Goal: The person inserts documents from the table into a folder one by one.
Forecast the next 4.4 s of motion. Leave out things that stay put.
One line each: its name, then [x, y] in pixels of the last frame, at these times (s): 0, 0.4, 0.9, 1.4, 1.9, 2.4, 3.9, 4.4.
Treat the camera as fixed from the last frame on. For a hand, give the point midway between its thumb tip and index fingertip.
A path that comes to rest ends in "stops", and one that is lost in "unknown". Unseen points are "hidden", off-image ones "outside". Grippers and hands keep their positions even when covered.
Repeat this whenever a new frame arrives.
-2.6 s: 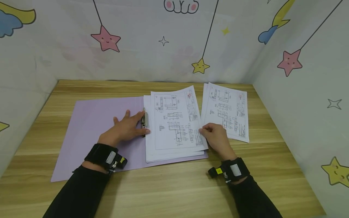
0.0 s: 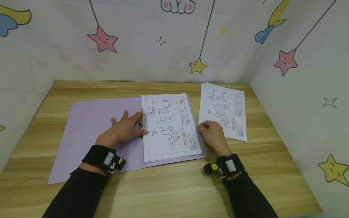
technical drawing sheet: [224, 111] [224, 111] [224, 111] [224, 111] [225, 113] [228, 113] [210, 109] [195, 114]
right hand: [195, 127] [208, 122] [214, 127] [234, 127] [241, 126] [241, 128] [230, 120] [216, 123]

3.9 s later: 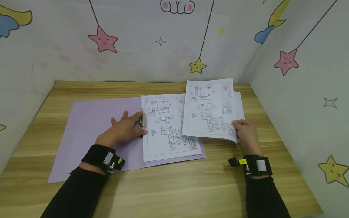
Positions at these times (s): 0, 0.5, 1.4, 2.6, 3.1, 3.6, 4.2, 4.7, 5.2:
technical drawing sheet: [209, 109] [195, 114] [176, 122] [170, 125] stops
right hand: [230, 120] [216, 123] [197, 127] [190, 129] [193, 128] [193, 128] [211, 123] [218, 126] [235, 126]

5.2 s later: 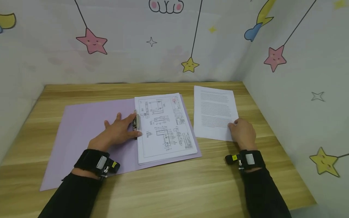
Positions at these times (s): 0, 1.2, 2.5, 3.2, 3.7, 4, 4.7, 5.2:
plain printed text sheet: [216, 113] [220, 112] [176, 121] [165, 125] stops
right hand: [229, 123] [239, 121] [197, 125] [187, 129] [186, 130] [185, 130] [187, 130] [188, 129]

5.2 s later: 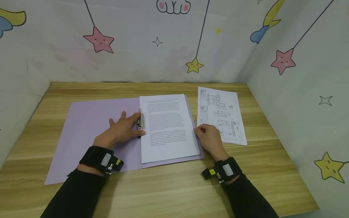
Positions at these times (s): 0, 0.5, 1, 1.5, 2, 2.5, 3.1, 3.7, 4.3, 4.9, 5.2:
technical drawing sheet: [220, 114] [220, 114] [220, 114] [220, 114] [221, 114] [222, 114] [223, 114] [219, 106] [199, 114] [179, 123] [178, 123]
left hand: [141, 122] [141, 122] [142, 122] [143, 121] [142, 122] [143, 122] [142, 122] [140, 122] [150, 117] unknown
right hand: [192, 130] [211, 123] [230, 124] [239, 126] [236, 127] [239, 125] [244, 119] [240, 116] [219, 122] [203, 130] [200, 130]

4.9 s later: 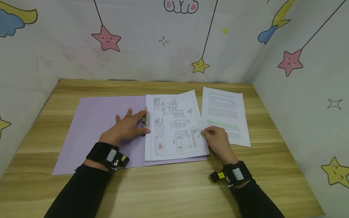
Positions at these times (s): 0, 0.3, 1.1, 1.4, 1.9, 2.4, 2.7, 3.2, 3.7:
text sheet with green highlight: [225, 115] [225, 115] [225, 115] [225, 115] [225, 115] [225, 115] [225, 115] [228, 117] [234, 110]
right hand: [199, 131] [197, 132] [196, 130] [197, 128] [218, 126] [238, 127] [241, 124] [239, 126] [251, 117]

